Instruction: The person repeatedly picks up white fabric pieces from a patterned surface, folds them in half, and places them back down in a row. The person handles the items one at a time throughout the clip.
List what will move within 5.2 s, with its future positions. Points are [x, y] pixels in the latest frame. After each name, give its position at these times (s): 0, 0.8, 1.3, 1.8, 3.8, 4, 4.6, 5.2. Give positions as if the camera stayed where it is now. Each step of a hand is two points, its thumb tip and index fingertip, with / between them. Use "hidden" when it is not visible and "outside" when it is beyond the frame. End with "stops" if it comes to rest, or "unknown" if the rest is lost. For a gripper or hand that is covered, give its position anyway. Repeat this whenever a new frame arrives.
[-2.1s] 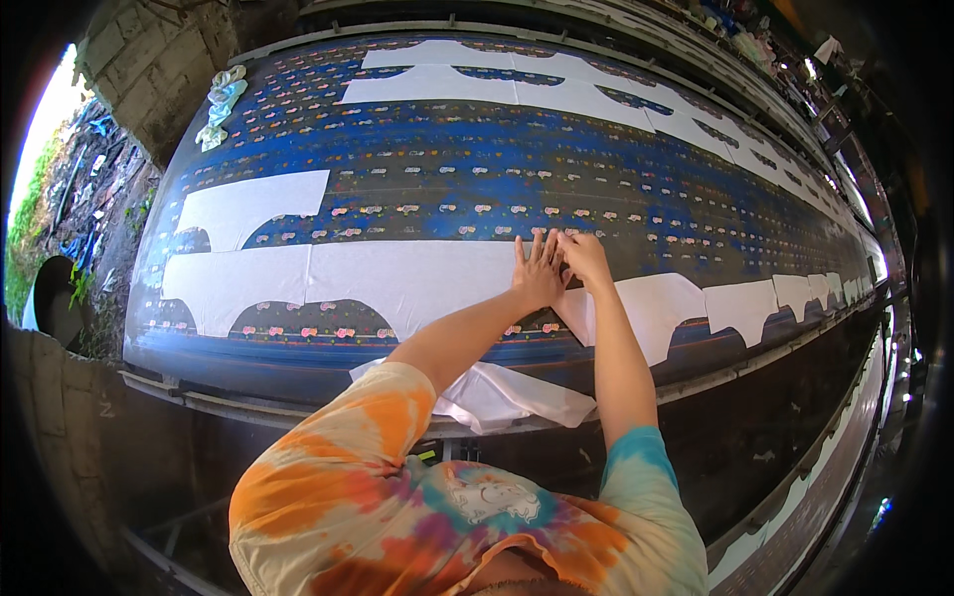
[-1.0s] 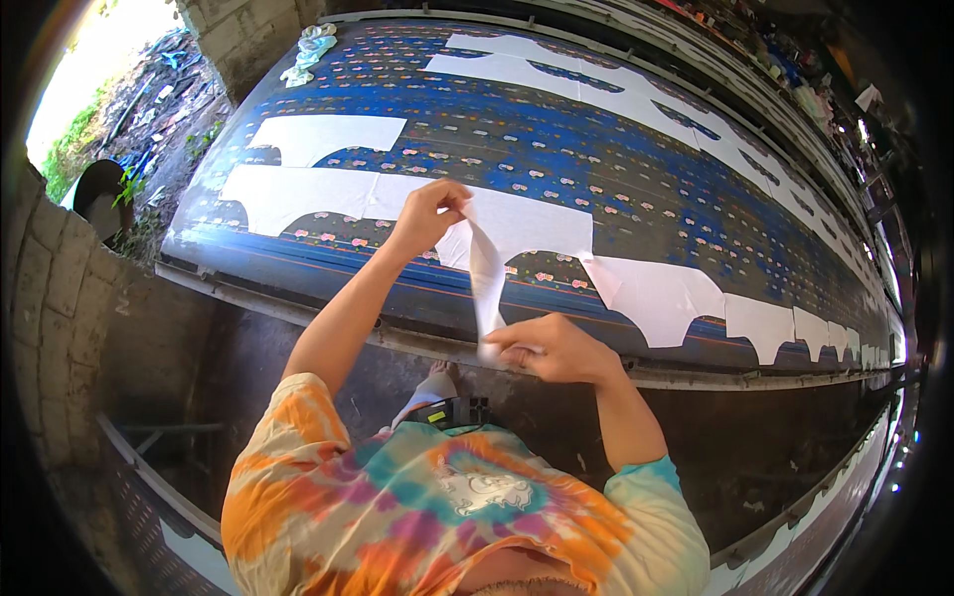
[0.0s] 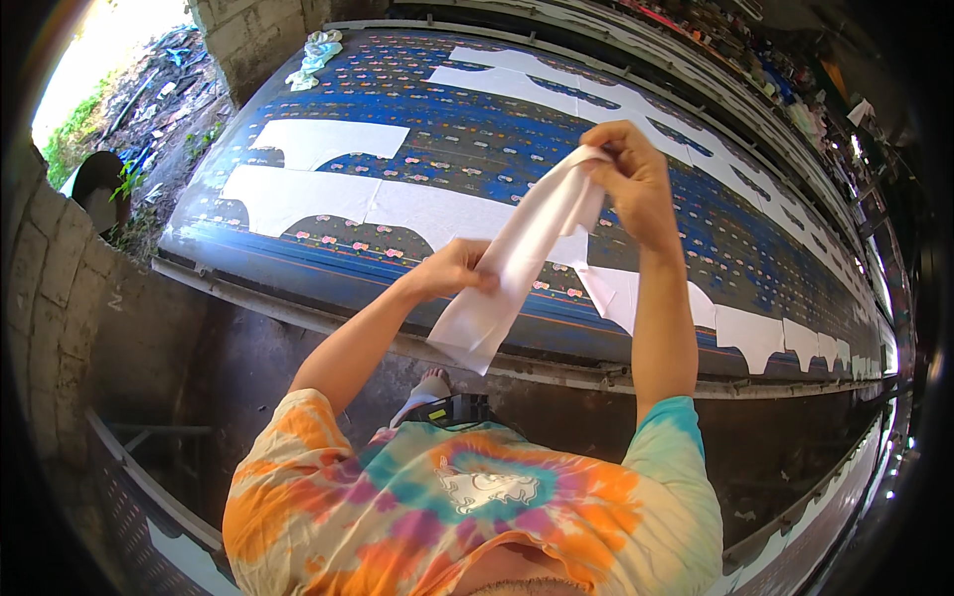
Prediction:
white fabric piece: [525, 250] [485, 206] [490, 174] [495, 166] [513, 171] stops
white fabric piece: [626, 298] [626, 298] [626, 298] [626, 298] [651, 310] [662, 309] [734, 367] [678, 363]
white fabric piece: hidden hidden hidden hidden [642, 316] [649, 313] [718, 368] [667, 364]
left hand: [494, 285]/[508, 263] [383, 154]/[382, 161] [418, 134]/[411, 140] [426, 128]/[418, 132] [615, 283]/[612, 278] [623, 283]/[622, 278] [633, 347]/[628, 339] [593, 327]/[596, 315]
right hand: [591, 170]/[591, 150] [605, 209]/[602, 204] [586, 176]/[588, 177] [586, 173]/[589, 175] [685, 301]/[688, 293] [679, 293]/[683, 282] [754, 360]/[755, 356] [688, 353]/[693, 341]

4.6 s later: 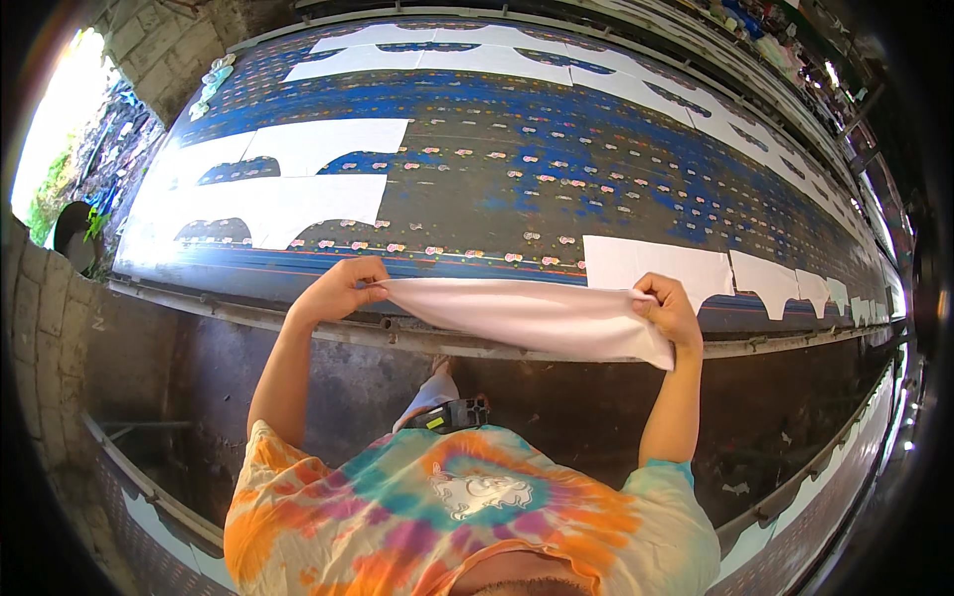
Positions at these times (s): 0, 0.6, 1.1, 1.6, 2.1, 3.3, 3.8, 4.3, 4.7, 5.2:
white fabric piece: [522, 316] [492, 314] [490, 323] [502, 330] [514, 371] [495, 220] [485, 216] [498, 218] [489, 219] [498, 212]
white fabric piece: [522, 319] [492, 317] [483, 323] stops
left hand: [388, 295]/[386, 287] [390, 279]/[394, 266] [374, 291]/[393, 278] [389, 294]/[392, 277] [343, 307]/[333, 292] [394, 172]/[386, 178] [411, 189]/[402, 184] [506, 211]/[481, 184] [609, 233]/[605, 204] [448, 252]/[463, 248]
right hand: [629, 306]/[632, 300] [550, 302]/[555, 286] [558, 304]/[563, 298] [610, 377]/[617, 372] [651, 388]/[650, 378] [603, 199]/[604, 200] [595, 197]/[599, 204] [594, 196]/[601, 210] [605, 197]/[608, 206] [541, 296]/[551, 307]

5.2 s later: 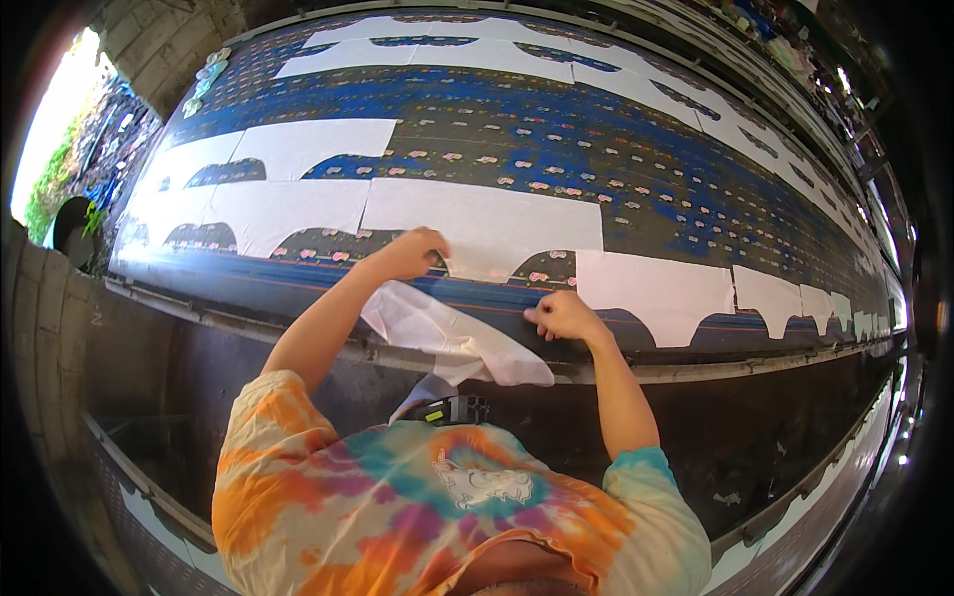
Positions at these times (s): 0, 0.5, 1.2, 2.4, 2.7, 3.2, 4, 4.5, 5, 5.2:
white fabric piece: [452, 337] [471, 313] [472, 286] [570, 243] [574, 233] [541, 230] [501, 234] [493, 199] [496, 164] [497, 158]
left hand: [432, 264]/[448, 259] [385, 236]/[384, 232] [461, 234]/[465, 197] [544, 288]/[548, 281] [514, 273]/[522, 265] [541, 226]/[538, 193] [380, 218]/[387, 214] [384, 151]/[380, 158] [402, 126]/[399, 128] [404, 121]/[399, 125]
right hand: [528, 313]/[539, 323] [528, 334]/[534, 335] [499, 188]/[507, 184] [632, 118]/[626, 104] [664, 109]/[663, 95] [556, 101]/[567, 89] [653, 183]/[655, 176] [613, 196]/[614, 194] [609, 157]/[610, 154] [606, 151]/[607, 149]

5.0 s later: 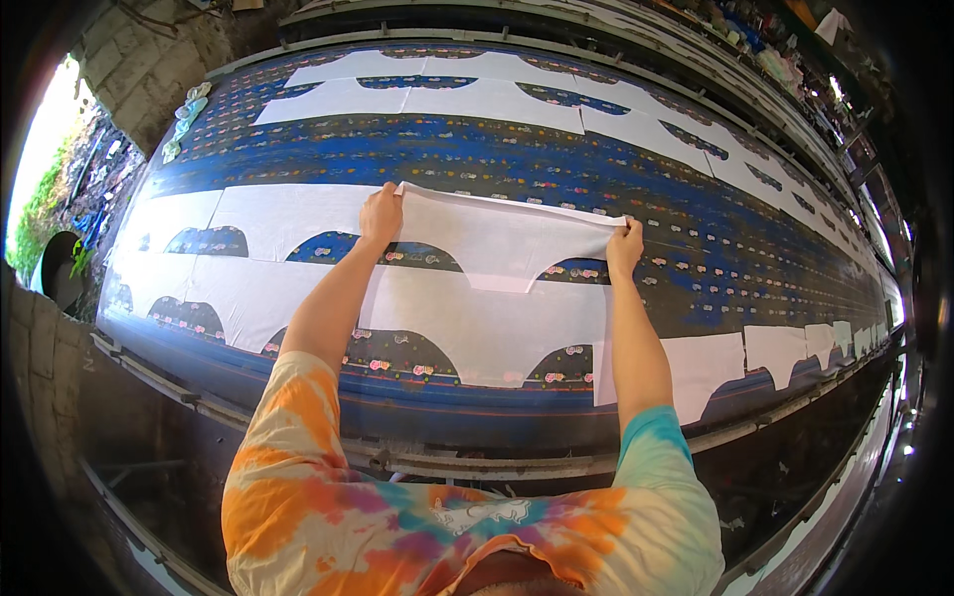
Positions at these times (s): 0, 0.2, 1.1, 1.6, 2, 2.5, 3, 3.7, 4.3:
white fabric piece: [692, 370] [692, 370] [692, 370] [692, 370] [692, 370] [690, 379] [754, 430] [702, 430] [701, 429]
white fabric piece: hidden hidden hidden hidden hidden [673, 371] [726, 419] [681, 420] [671, 430]
left hand: [398, 192]/[393, 193] [399, 185]/[394, 189] [504, 214]/[478, 190] [594, 232]/[584, 204] [559, 265]/[557, 243] [624, 362]/[626, 356] [673, 444]/[670, 434] [624, 408]/[627, 396] [605, 404]/[617, 398]
right hand: [624, 225]/[625, 220] [621, 216]/[621, 213] [613, 208]/[616, 210] [616, 213]/[618, 219] [686, 282]/[684, 286] [707, 342]/[710, 327] [757, 384]/[753, 381] [711, 387]/[715, 375] [712, 391]/[716, 387]

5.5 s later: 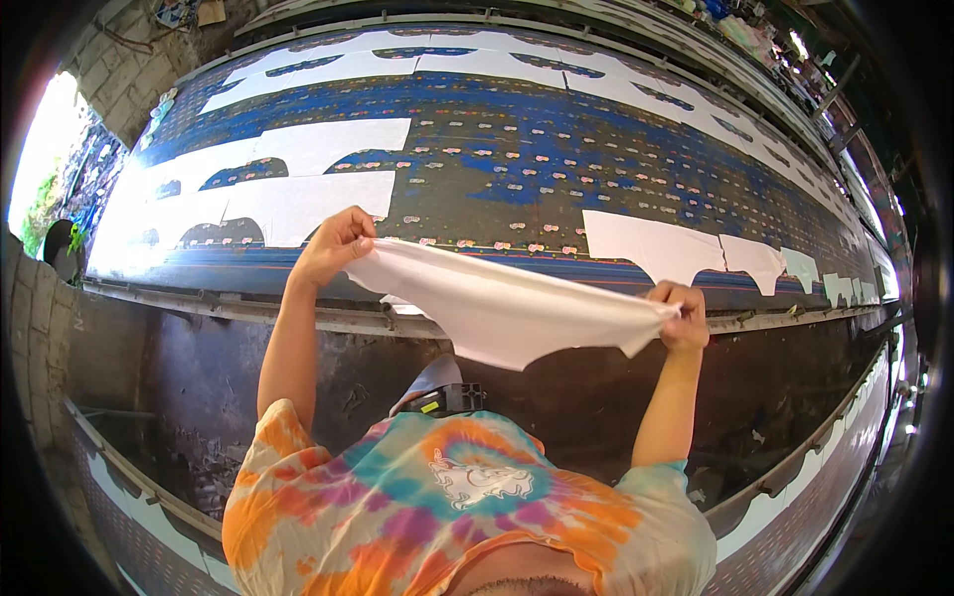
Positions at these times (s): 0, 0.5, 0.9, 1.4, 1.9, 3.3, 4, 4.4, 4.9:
white fabric piece: [504, 305] [498, 205] [495, 184] [489, 175] [488, 171] [519, 184] stops
white fabric piece: [402, 304] [402, 304] [402, 304] [402, 304] [402, 304] [402, 304] [519, 284] [522, 245] [568, 209]
left hand: [375, 249]/[372, 241] [391, 198]/[391, 188] [396, 187]/[394, 178] [392, 184]/[390, 178] [394, 182]/[386, 176] [516, 208]/[498, 184] [436, 265]/[434, 257] [465, 240]/[458, 241] [495, 204]/[504, 205]
right hand: [669, 327]/[663, 320] [601, 204]/[599, 206] [595, 201]/[595, 205] [596, 201]/[596, 207] [594, 196]/[596, 204] [561, 261]/[567, 274] [571, 263]/[567, 257] [616, 222]/[611, 216] [495, 268]/[501, 223]

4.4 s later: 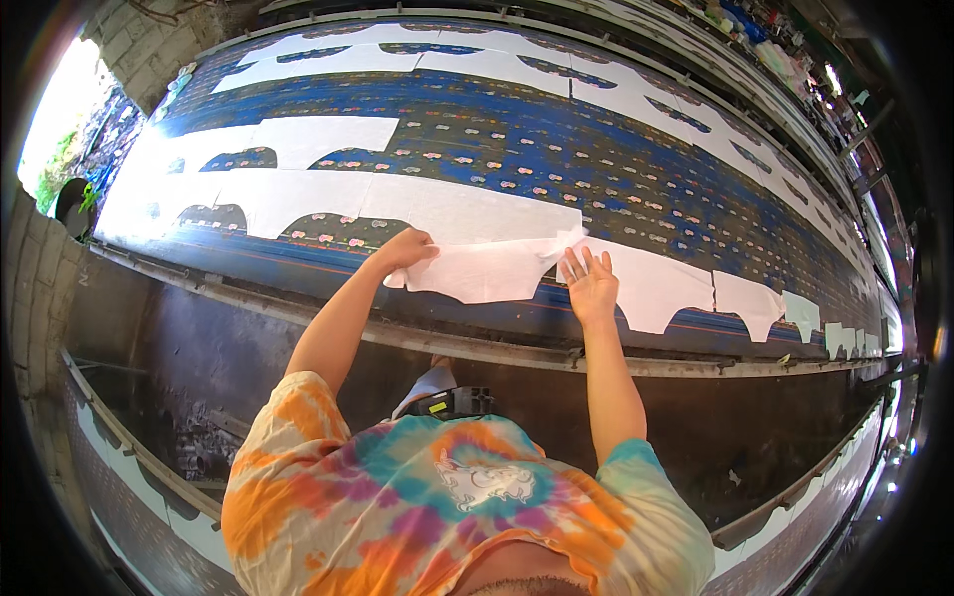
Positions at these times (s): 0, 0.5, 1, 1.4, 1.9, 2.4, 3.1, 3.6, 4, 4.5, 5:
white fabric piece: [484, 268] [518, 254] [510, 255] [527, 213] [504, 249] [483, 280] [485, 280] [487, 195] [494, 171] [491, 157] [495, 180]
left hand: [437, 253]/[431, 253] [462, 223]/[474, 225] [506, 226]/[520, 211] [531, 235]/[542, 223] [368, 220]/[376, 214] [388, 230]/[389, 237] [370, 235]/[375, 240] [375, 146]/[372, 151] [401, 124]/[395, 131] [374, 115]/[371, 114] [388, 125]/[384, 126]
right hand: [596, 255]/[594, 247] [446, 290]/[455, 247] [491, 202]/[479, 193] [600, 115]/[591, 103] [646, 248]/[638, 253] [588, 267]/[592, 264] [608, 275]/[610, 275] [616, 184]/[621, 177] [599, 158]/[605, 151] [626, 162]/[641, 155] [614, 166]/[626, 158]

